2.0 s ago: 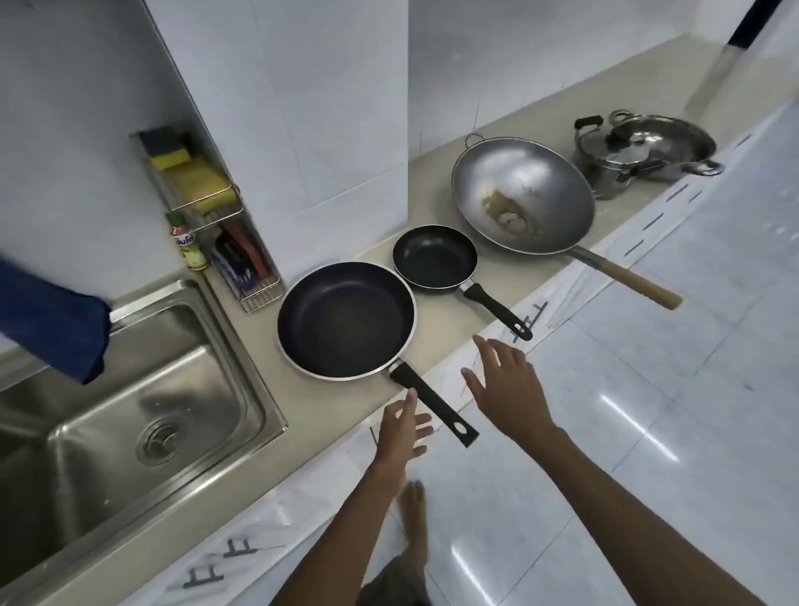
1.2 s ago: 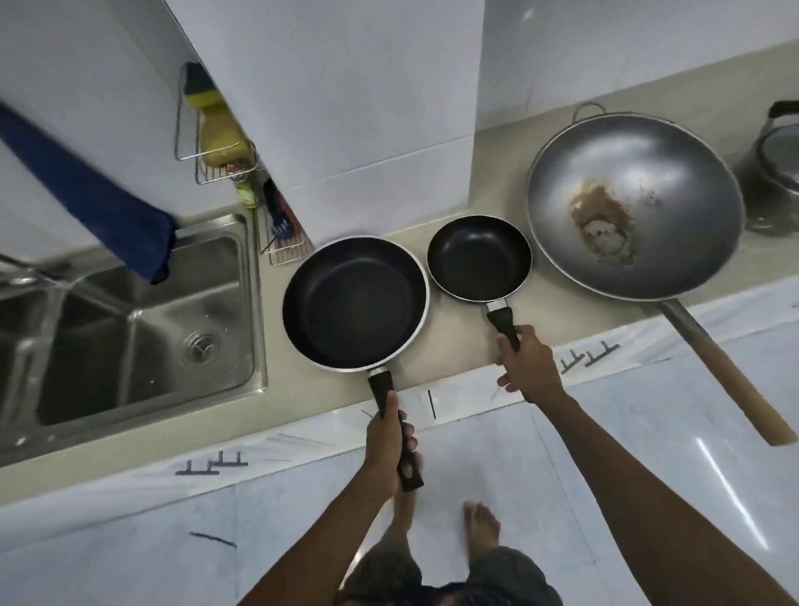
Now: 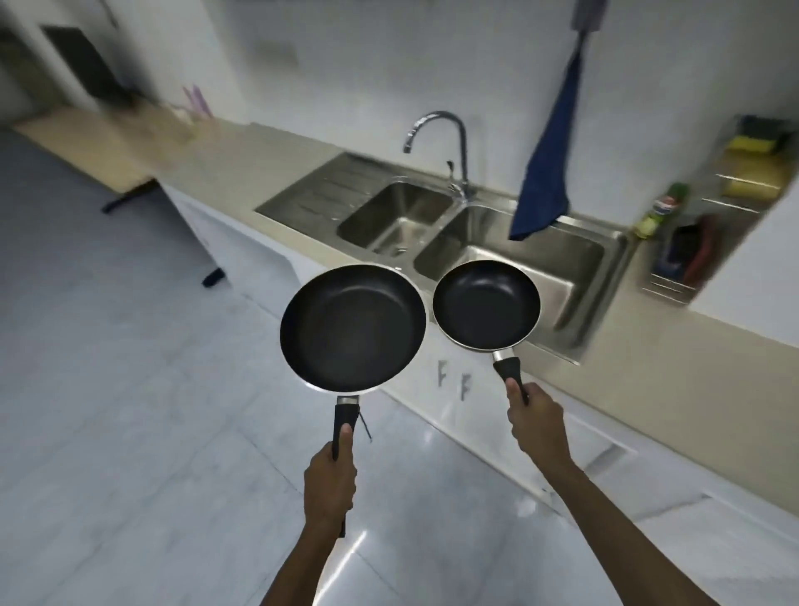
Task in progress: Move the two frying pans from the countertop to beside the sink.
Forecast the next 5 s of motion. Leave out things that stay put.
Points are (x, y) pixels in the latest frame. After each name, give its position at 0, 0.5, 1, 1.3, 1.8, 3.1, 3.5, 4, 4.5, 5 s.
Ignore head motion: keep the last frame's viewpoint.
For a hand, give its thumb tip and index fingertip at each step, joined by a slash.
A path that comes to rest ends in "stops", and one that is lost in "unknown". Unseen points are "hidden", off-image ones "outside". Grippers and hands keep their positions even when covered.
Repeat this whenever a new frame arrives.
large black frying pan: (353, 329) (177, 269) (133, 178) (137, 153) (177, 120) (212, 106) (215, 106) (214, 105) (211, 102) (208, 101)
small black frying pan: (487, 305) (304, 242) (238, 169) (235, 155) (253, 137) (271, 137) (276, 136) stops
left hand: (346, 424)/(352, 465) (183, 343)/(207, 371) (138, 236)/(154, 256) (133, 200)/(142, 218) (166, 153)/(168, 169) (199, 138)/(195, 150) stops
right hand: (511, 381)/(513, 407) (320, 290)/(321, 301) (244, 199)/(242, 206) (227, 179)/(227, 187) (232, 156)/(229, 160) (238, 147)/(239, 152) (242, 144)/(242, 149) (244, 142)/(247, 149) (243, 140)/(243, 148) (235, 140)/(243, 147)

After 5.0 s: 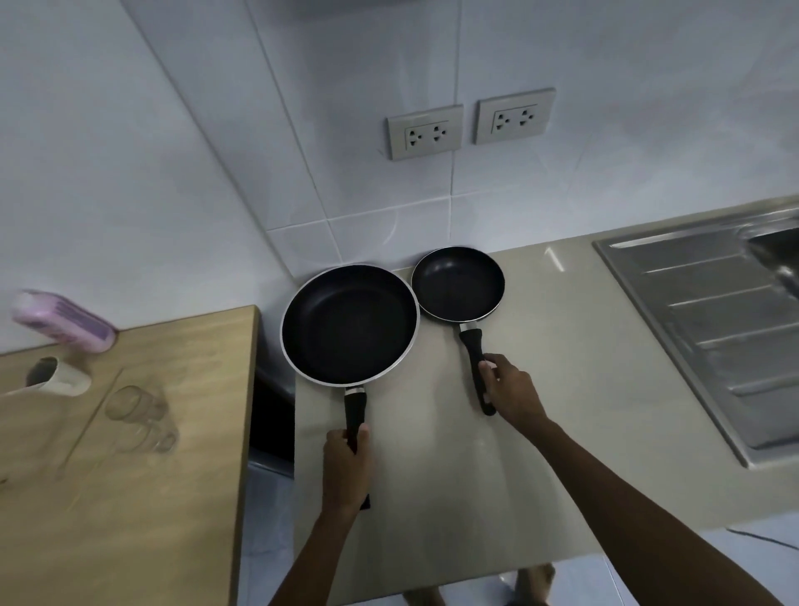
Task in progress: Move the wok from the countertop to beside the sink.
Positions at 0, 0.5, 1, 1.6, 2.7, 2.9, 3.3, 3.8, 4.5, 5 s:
left hand: (364, 427)/(358, 441) (555, 471)/(522, 433) outside outside outside outside outside outside outside outside
right hand: (484, 361)/(484, 360) (585, 463)/(576, 424) outside outside outside outside outside outside outside outside

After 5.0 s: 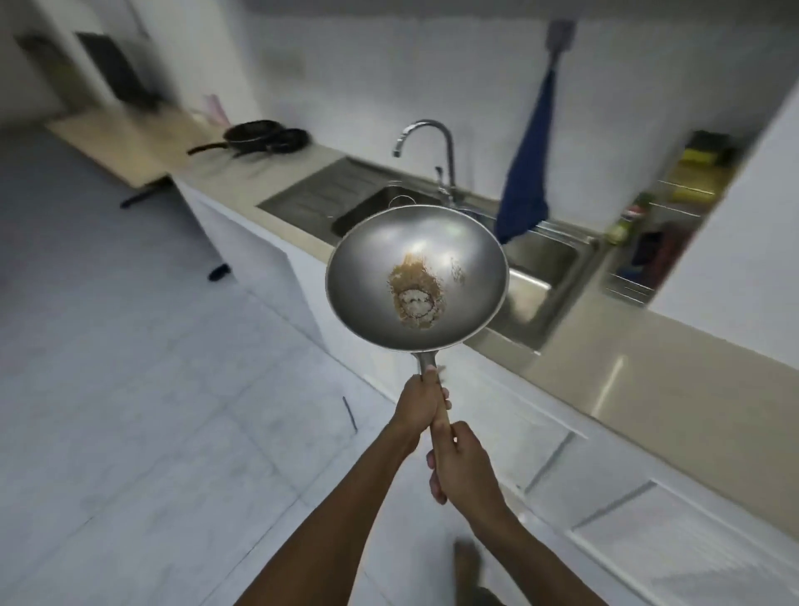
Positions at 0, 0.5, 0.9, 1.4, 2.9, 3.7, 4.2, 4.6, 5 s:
steel wok with wooden handle: (417, 277) (266, 207) (232, 181) (260, 152) (290, 145) stops
left hand: (429, 367)/(450, 390) (281, 249)/(296, 268) (241, 211)/(252, 227) (242, 173)/(248, 189) (254, 164)/(255, 177) (244, 167)/(250, 179) (242, 165)/(248, 177) (232, 166)/(246, 163) (237, 194)/(260, 195)
right hand: (437, 420)/(431, 438) (282, 264)/(290, 276) (234, 218)/(242, 230) (224, 178)/(237, 183) (224, 158)/(235, 166) (225, 168)/(237, 173) (226, 172)/(238, 175) (224, 169)/(239, 171) (235, 196)/(254, 199)

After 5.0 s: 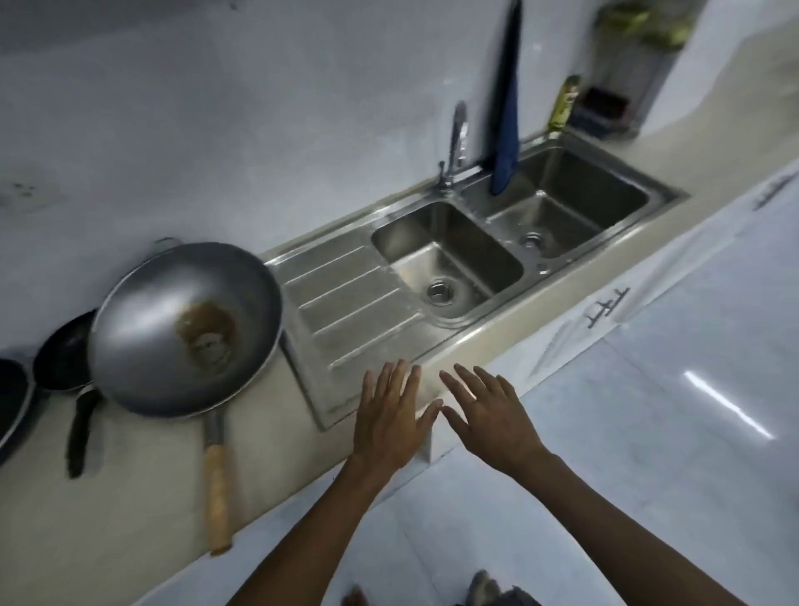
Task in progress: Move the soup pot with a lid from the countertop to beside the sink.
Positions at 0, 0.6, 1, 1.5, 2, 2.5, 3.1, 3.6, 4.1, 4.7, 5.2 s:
left hand: (440, 402)/(415, 377) (766, 312)/(733, 285) outside outside outside outside outside outside outside outside outside
right hand: (445, 409)/(446, 380) (794, 320)/(798, 297) outside outside outside outside outside outside outside outside outside

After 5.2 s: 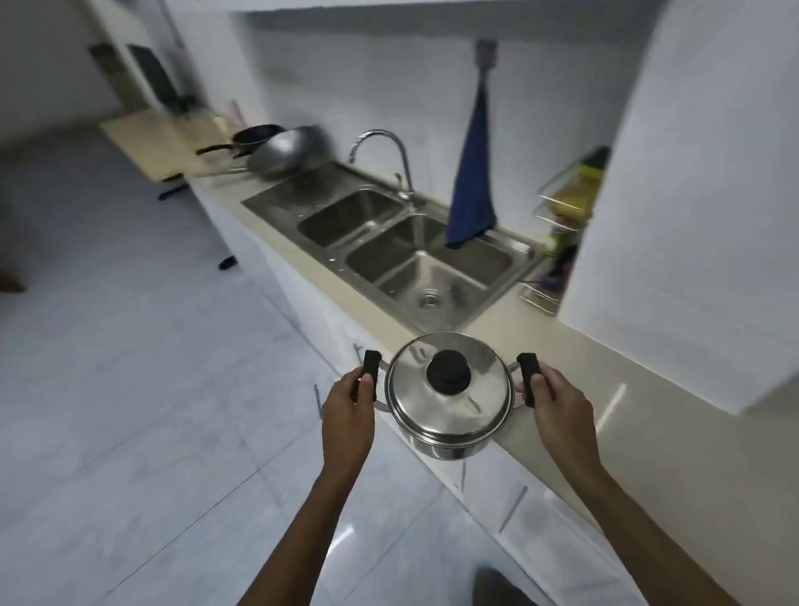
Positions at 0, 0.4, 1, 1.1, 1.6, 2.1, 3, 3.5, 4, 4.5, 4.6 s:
lidded steel soup pot with black handles: (448, 392) (313, 324) (248, 220) (245, 209) (286, 179) (325, 157) (341, 160) stops
left hand: (364, 376)/(374, 372) (239, 318)/(249, 318) (190, 209)/(197, 211) (191, 195)/(197, 198) (249, 160)/(254, 164) (302, 136)/(307, 138) (321, 140)/(326, 143) (319, 144)/(322, 146) (303, 143)/(314, 141) (282, 195)/(306, 193) (278, 209)/(303, 207)
right hand: (538, 378)/(521, 369) (363, 289)/(356, 289) (280, 196)/(280, 196) (275, 186)/(273, 186) (306, 164)/(303, 160) (335, 146)/(341, 148) (353, 150)/(359, 151) (350, 157)/(357, 157) (319, 158)/(333, 155) (279, 200)/(296, 207) (273, 212)/(290, 221)

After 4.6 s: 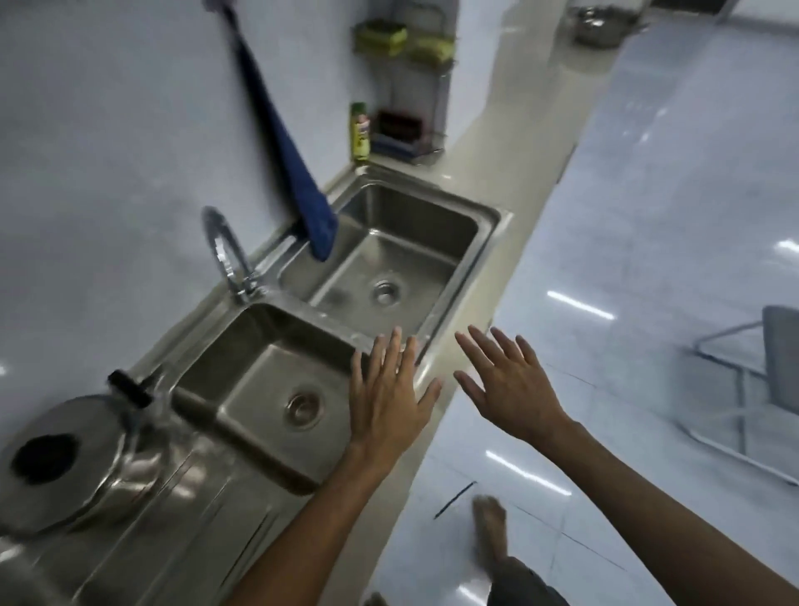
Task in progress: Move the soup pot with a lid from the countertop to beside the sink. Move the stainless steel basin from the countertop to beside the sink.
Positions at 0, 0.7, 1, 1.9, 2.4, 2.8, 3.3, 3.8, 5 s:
two-handled stainless steel basin: (603, 26) (603, 26) (603, 26) (603, 26) (603, 21) (595, 24) (594, 21) (594, 34) (637, 232)
left hand: (440, 377)/(409, 343) (631, 181)/(599, 166) (654, 108)/(628, 96) outside outside outside (570, 4)/(574, 6) (601, 26)/(606, 22) (771, 251)/(768, 247)
right hand: (460, 373)/(463, 338) (646, 182)/(643, 171) (667, 109)/(667, 101) (668, 11)/(668, 13) (645, 19)/(642, 26) (644, 15)/(640, 19) outside/(630, 1) outside (568, 160)/(561, 168)

